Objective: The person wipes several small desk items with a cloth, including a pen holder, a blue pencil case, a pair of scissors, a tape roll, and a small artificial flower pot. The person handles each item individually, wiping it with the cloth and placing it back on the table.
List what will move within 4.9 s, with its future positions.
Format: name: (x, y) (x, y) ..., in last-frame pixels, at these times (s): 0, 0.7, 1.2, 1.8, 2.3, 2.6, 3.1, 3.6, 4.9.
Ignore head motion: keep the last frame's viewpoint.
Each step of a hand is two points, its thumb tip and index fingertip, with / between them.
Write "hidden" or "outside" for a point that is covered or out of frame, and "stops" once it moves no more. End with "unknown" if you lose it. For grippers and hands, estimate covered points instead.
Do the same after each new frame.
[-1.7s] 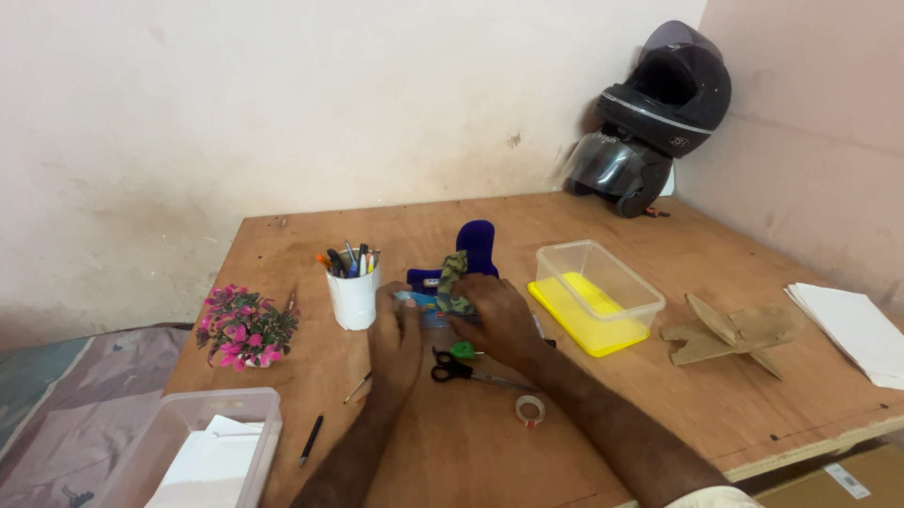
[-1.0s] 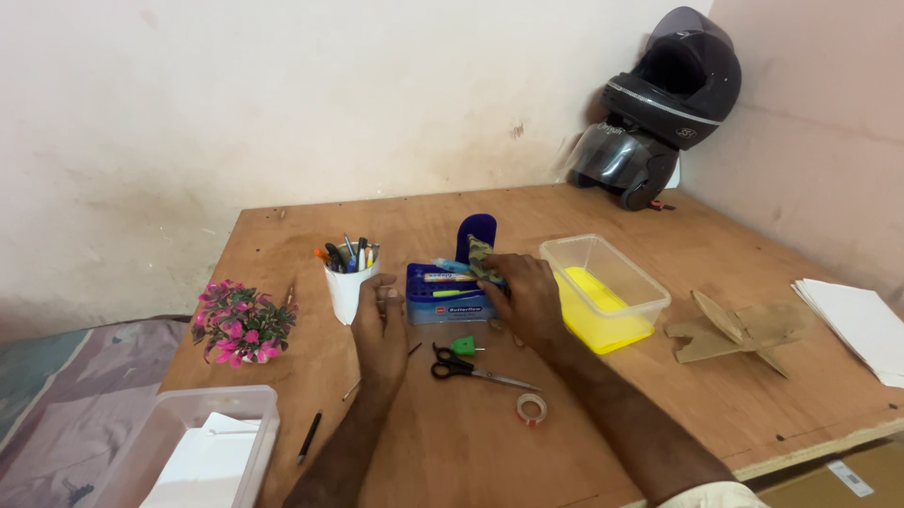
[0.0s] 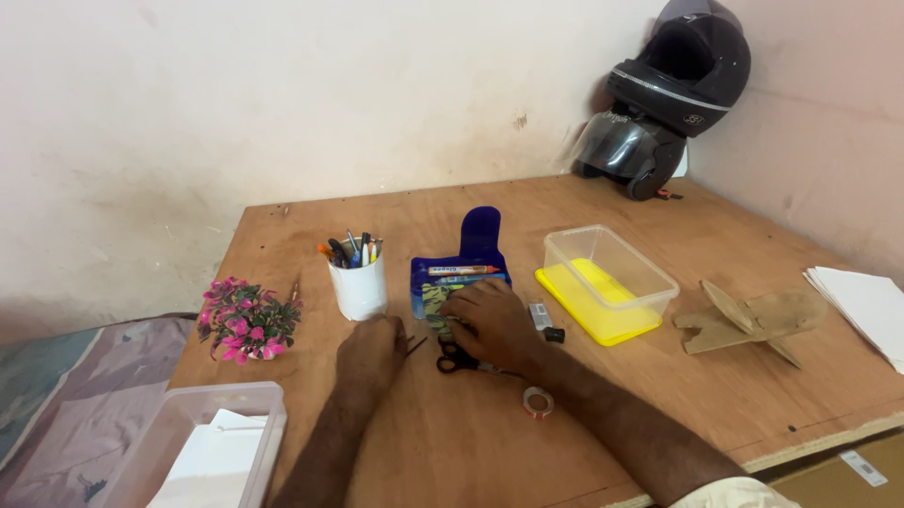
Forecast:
camouflage cloth: (439, 306) (448, 302) (448, 291) (470, 298) (467, 301) (468, 305) (467, 306) (465, 310) (457, 297)
thin pale stick-like brush: (410, 340) (426, 310) (415, 306) (400, 300) (335, 256) (334, 265) hidden hidden hidden
black-handled paintbrush: (414, 349) (414, 349) (414, 349) (414, 349) (414, 349) (414, 349) (414, 349) (414, 349) (444, 313)
left hand: (401, 337)/(398, 338) (418, 325)/(424, 306) (426, 321)/(428, 309) (410, 302)/(406, 297) (325, 270)/(318, 265) (333, 266)/(323, 262) (348, 274)/(335, 249) (394, 302)/(396, 292) (417, 320)/(419, 308)
right hand: (453, 328)/(445, 313) (456, 321)/(455, 301) (448, 317)/(440, 291) (466, 307)/(468, 283) (463, 312)/(466, 294) (460, 313)/(464, 293) (461, 314)/(463, 295) (459, 315)/(460, 296) (465, 309)/(458, 293)

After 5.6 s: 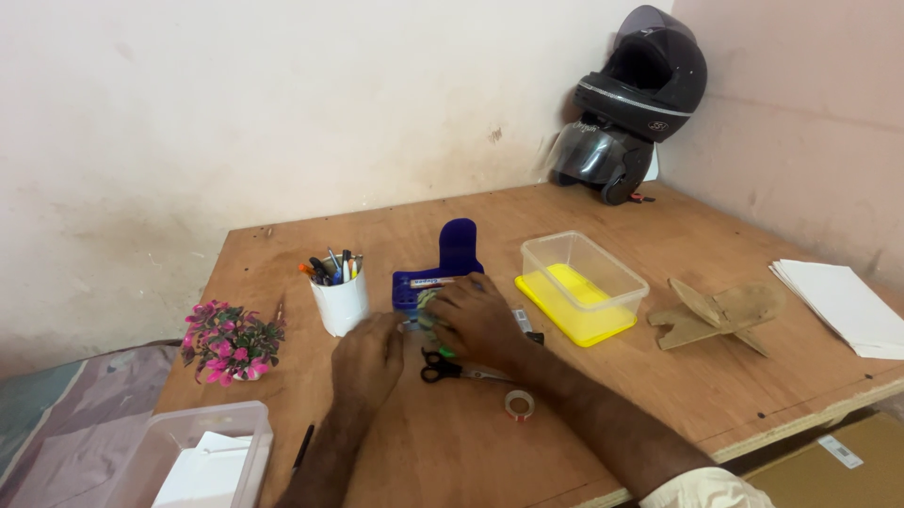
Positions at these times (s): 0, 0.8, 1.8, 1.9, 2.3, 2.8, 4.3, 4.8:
camouflage cloth: (429, 308) (455, 294) (452, 280) (453, 278) (454, 280) (455, 283) (450, 292) (434, 303)
black-handled paintbrush: (408, 323) (403, 304) (408, 316) (408, 315) (409, 317) (409, 316) (404, 302) (382, 303)
left hand: (397, 328)/(399, 321) (377, 317)/(380, 306) (394, 320)/(387, 306) (395, 321)/(388, 308) (397, 323)/(390, 309) (399, 324)/(392, 312) (401, 327)/(394, 316) (373, 304)/(376, 299)
right hand: (434, 329)/(430, 310) (460, 302)/(454, 284) (462, 289)/(454, 279) (464, 288)/(455, 278) (464, 292)/(456, 279) (466, 288)/(457, 275) (462, 291)/(454, 277) (442, 312)/(435, 293)

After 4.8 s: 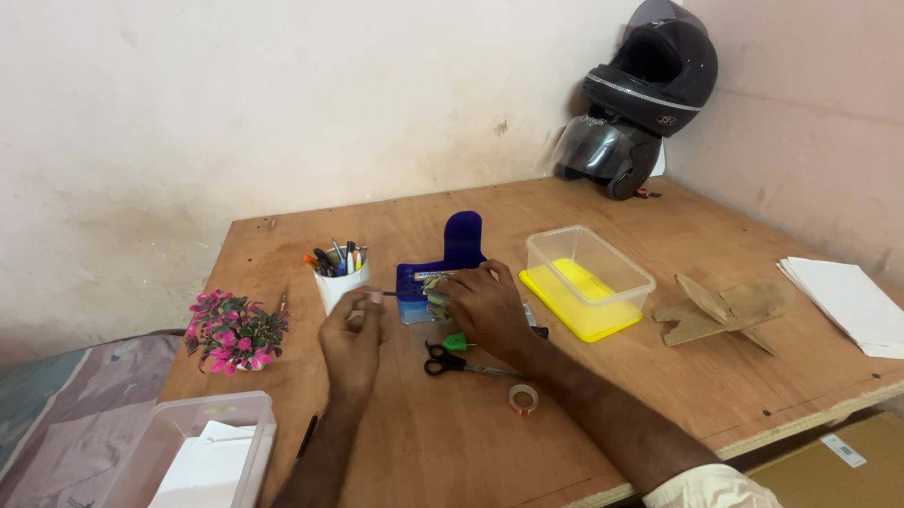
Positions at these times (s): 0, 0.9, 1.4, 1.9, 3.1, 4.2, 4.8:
camouflage cloth: (438, 295) (441, 297) (472, 259) (448, 327) (437, 302) (530, 243) (513, 259)
black-handled paintbrush: (387, 294) (329, 269) hidden hidden hidden hidden hidden
small green plug adapter: (455, 341) (455, 341) (455, 341) (444, 342) (431, 310) hidden (504, 257)
left hand: (377, 295)/(380, 290) (327, 272)/(318, 268) (341, 274)/(314, 250) (434, 343)/(434, 334) (427, 325)/(422, 316) (428, 341)/(435, 322) (447, 365)/(452, 349)
right hand: (445, 304)/(439, 285) (448, 307)/(440, 290) (484, 275)/(473, 258) (450, 345)/(445, 331) (436, 322)/(436, 293) (530, 251)/(531, 238) (512, 265)/(506, 250)

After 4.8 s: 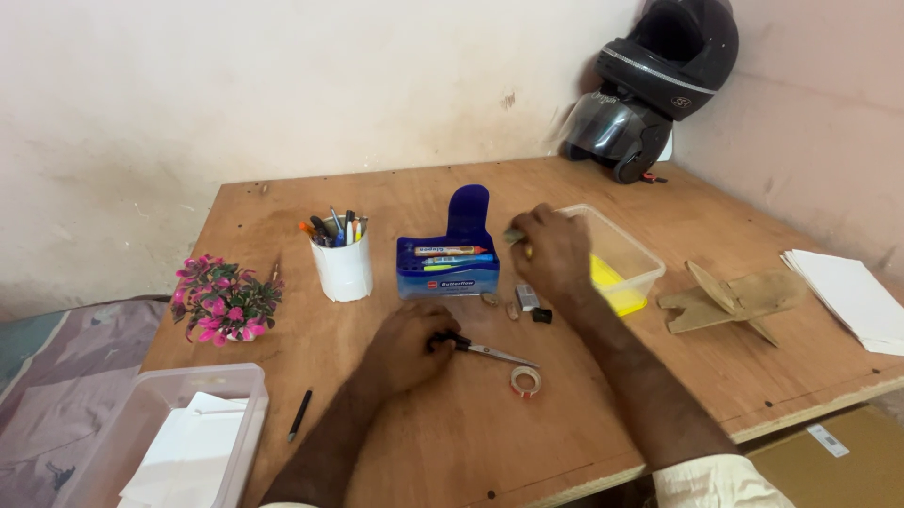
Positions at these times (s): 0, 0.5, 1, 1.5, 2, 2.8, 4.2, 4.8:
camouflage cloth: (520, 238) (462, 261) (436, 280) (477, 255) (456, 255) (441, 292) (459, 236) (434, 259)
small green plug adapter: (513, 236) (581, 286) stops
black-handled scissors: (470, 347) (463, 336) (416, 290) (426, 281) (438, 294) (413, 281) (425, 286) (425, 294)
left hand: (446, 344)/(453, 328) (447, 335)/(443, 327) (413, 282)/(414, 296) (407, 280)/(409, 303) (439, 304)/(439, 298) (418, 290)/(415, 285) stops
right hand: (519, 244)/(513, 229) (459, 275)/(456, 253) (431, 302)/(426, 276) (463, 258)/(469, 234) (451, 277)/(453, 239) (437, 307)/(434, 275) (468, 261)/(462, 237) (450, 288)/(429, 268)

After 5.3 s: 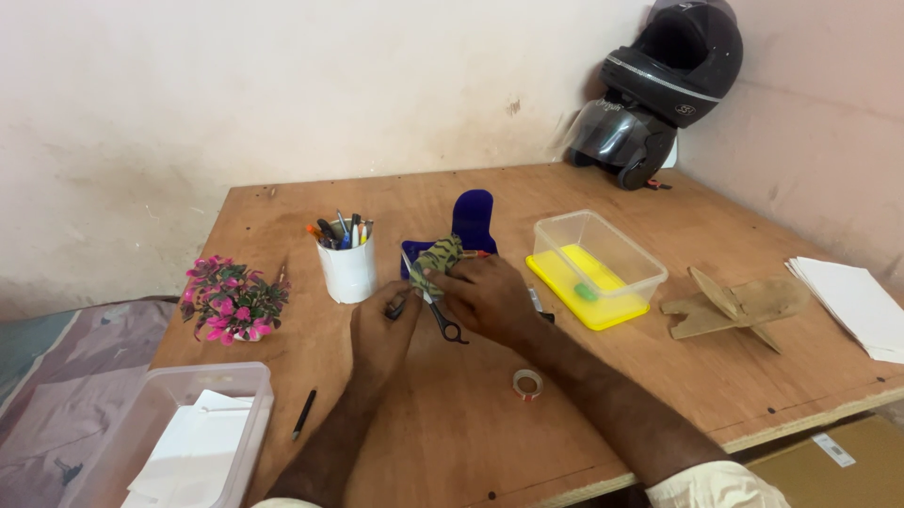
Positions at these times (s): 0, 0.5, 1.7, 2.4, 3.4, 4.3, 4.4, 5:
camouflage cloth: (436, 264) (455, 272) (474, 277) (580, 210) (518, 287) (439, 293) (436, 297) (447, 294)
black-handled scissors: (428, 296) (421, 284) (442, 285) (560, 212) (574, 270) stops
small blue and white box: (534, 299) (534, 299) (534, 299) (534, 299) (525, 302) (433, 294) (421, 292) (429, 290)
left hand: (419, 293)/(417, 289) (413, 285)/(416, 279) (411, 287)/(402, 260) (406, 301)/(403, 264) (415, 305)/(417, 305) (443, 309)/(430, 278) (441, 309)/(429, 279) (441, 304)/(424, 274)
right hand: (447, 297)/(429, 274) (460, 286)/(461, 265) (473, 293)/(473, 267) (570, 214)/(593, 199) (518, 297)/(524, 282) (429, 307)/(431, 281) (432, 313)/(430, 288) (439, 295)/(441, 276)

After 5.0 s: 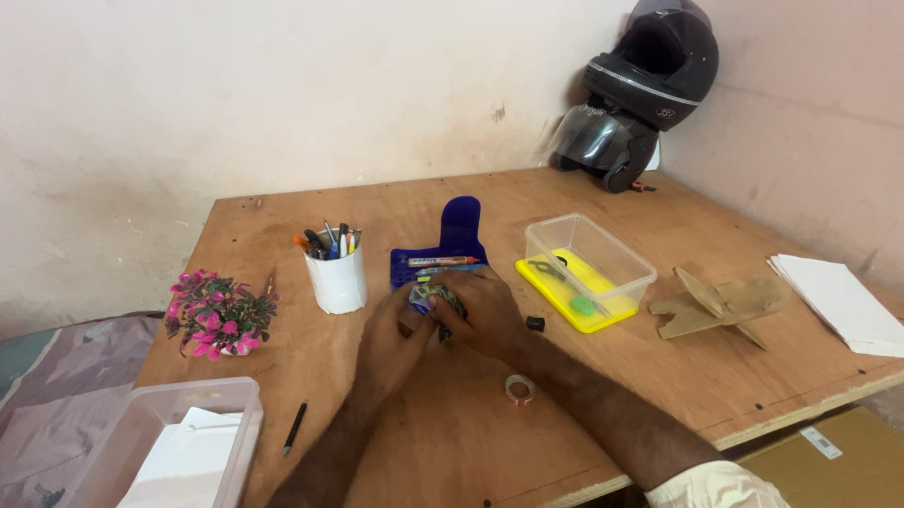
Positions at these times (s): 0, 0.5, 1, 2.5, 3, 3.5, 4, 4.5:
camouflage cloth: (439, 301) (429, 302) (444, 293) (452, 288) (450, 288) (455, 296) (491, 252) (563, 233)
left hand: (433, 311)/(415, 281) (411, 309)/(424, 287) (408, 307)/(426, 292) (412, 304)/(421, 289) (422, 312)/(417, 280) (427, 310)/(421, 287) (428, 310)/(430, 288) (435, 331)/(445, 304)
right hand: (432, 302)/(432, 283) (431, 306)/(426, 284) (436, 293)/(438, 271) (442, 292)/(442, 273) (438, 291)/(437, 272) (441, 287)/(443, 267) (485, 256)/(486, 227) (569, 243)/(574, 231)

